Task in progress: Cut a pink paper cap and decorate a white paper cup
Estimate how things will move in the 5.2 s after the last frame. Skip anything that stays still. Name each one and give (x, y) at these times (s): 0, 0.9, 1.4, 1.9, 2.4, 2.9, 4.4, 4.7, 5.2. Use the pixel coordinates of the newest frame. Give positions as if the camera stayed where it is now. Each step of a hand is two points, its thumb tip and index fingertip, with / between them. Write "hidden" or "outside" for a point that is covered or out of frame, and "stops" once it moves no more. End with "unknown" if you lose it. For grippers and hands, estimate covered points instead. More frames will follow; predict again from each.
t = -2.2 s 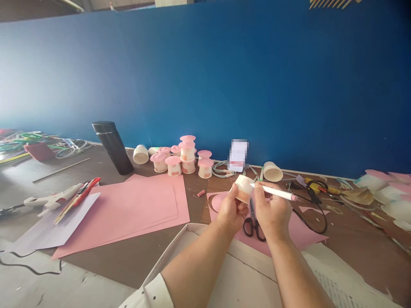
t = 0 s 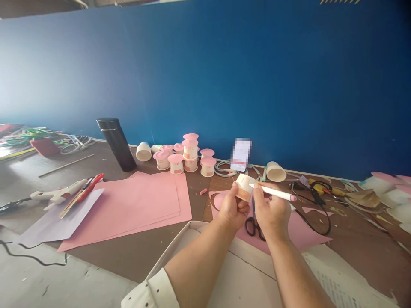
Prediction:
white marker with pink end: (275, 192) (272, 192) (271, 192) (273, 193) (273, 193) (274, 192) (275, 192) (275, 192) (284, 197)
right hand: (257, 185)/(257, 186) (255, 185)/(254, 185) (254, 186)/(254, 186) (255, 186)/(255, 186) (255, 186)/(255, 185) (255, 186)/(255, 186) (258, 185)/(258, 187) (258, 185)/(257, 187) (265, 185)/(266, 182)

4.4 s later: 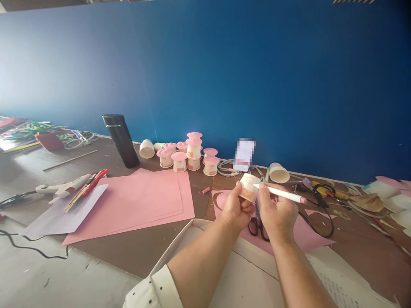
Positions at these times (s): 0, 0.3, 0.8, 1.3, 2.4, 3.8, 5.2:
white marker with pink end: (281, 193) (280, 193) (290, 198) (287, 196) (285, 195) (283, 194) (281, 194)
right hand: (263, 186)/(262, 187) (263, 185)/(262, 187) (271, 186)/(271, 183) (267, 185)/(267, 183) (267, 184)/(267, 183) (266, 185)/(265, 185) (264, 186)/(263, 187)

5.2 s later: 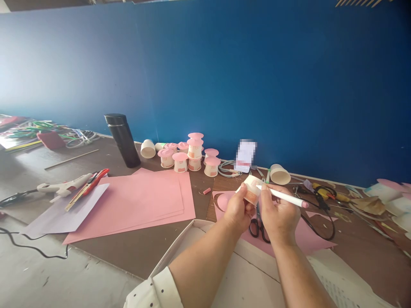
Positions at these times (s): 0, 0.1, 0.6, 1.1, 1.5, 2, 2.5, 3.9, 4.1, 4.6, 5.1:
white marker with pink end: (283, 196) (282, 196) (280, 196) (297, 200) (290, 198) (287, 196) stops
right hand: (265, 187)/(265, 188) (264, 187)/(264, 188) (262, 188)/(263, 189) (278, 186)/(278, 184) (271, 186)/(270, 186) (268, 186)/(268, 186) stops

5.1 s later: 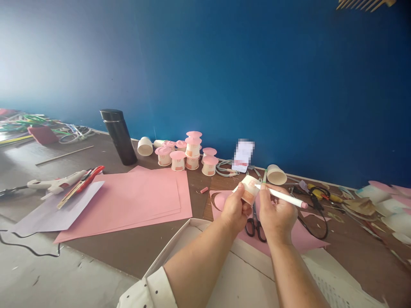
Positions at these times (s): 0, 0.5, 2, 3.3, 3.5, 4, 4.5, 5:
left hand: (242, 182)/(247, 191) (242, 182)/(245, 190) (238, 179)/(250, 190) (249, 188)/(248, 183) (249, 189)/(249, 183) stops

